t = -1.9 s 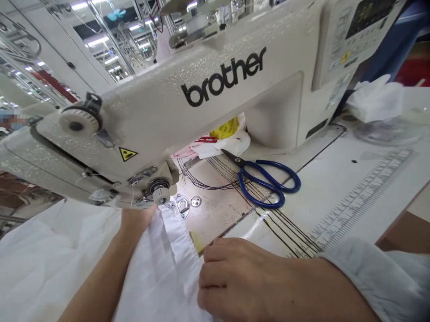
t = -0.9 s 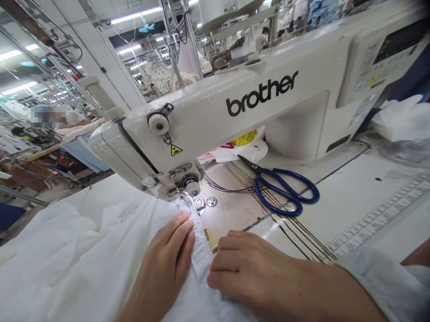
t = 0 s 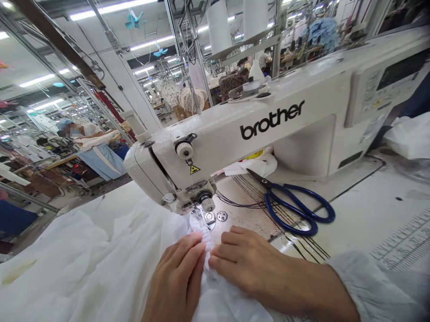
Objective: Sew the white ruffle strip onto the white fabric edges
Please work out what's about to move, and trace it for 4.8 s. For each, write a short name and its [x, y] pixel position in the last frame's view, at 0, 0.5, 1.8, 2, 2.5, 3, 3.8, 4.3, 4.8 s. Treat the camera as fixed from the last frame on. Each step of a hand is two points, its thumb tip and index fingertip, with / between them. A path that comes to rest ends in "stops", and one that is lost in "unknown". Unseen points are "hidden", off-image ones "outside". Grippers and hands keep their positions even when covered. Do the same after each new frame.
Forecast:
large white fabric: [111, 264] [108, 271] [118, 254] [116, 249] [97, 270] [104, 261] [118, 247] [118, 243] [120, 244]
white ruffle strip: [211, 264] [226, 277] [227, 261] [224, 268] [216, 267] [226, 273] [220, 270] [220, 269] [222, 274]
left hand: [198, 256]/[206, 245] [201, 281]/[203, 257] [200, 268]/[209, 259] [194, 266]/[204, 255] [189, 264]/[197, 249] [193, 275]/[206, 262] [199, 257]/[206, 244] [202, 251]/[211, 249] [204, 257]/[215, 250]
right hand: [219, 265]/[217, 265] [218, 253]/[215, 254] [230, 243]/[214, 243] [215, 243]/[205, 240] [203, 249]/[198, 244] [207, 240]/[207, 239] [230, 262]/[228, 270] [231, 264]/[229, 271] [228, 264]/[233, 271]

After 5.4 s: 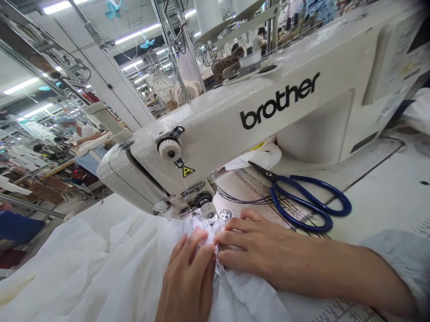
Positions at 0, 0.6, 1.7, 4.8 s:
large white fabric: [111, 264] [106, 263] outside outside
white ruffle strip: [232, 277] [233, 273] [244, 260] outside
left hand: [205, 256]/[215, 247] [202, 250]/[213, 244] [196, 252]/[204, 245] outside
right hand: [231, 262]/[230, 266] [238, 252]/[233, 260] [235, 288]/[227, 272] unknown

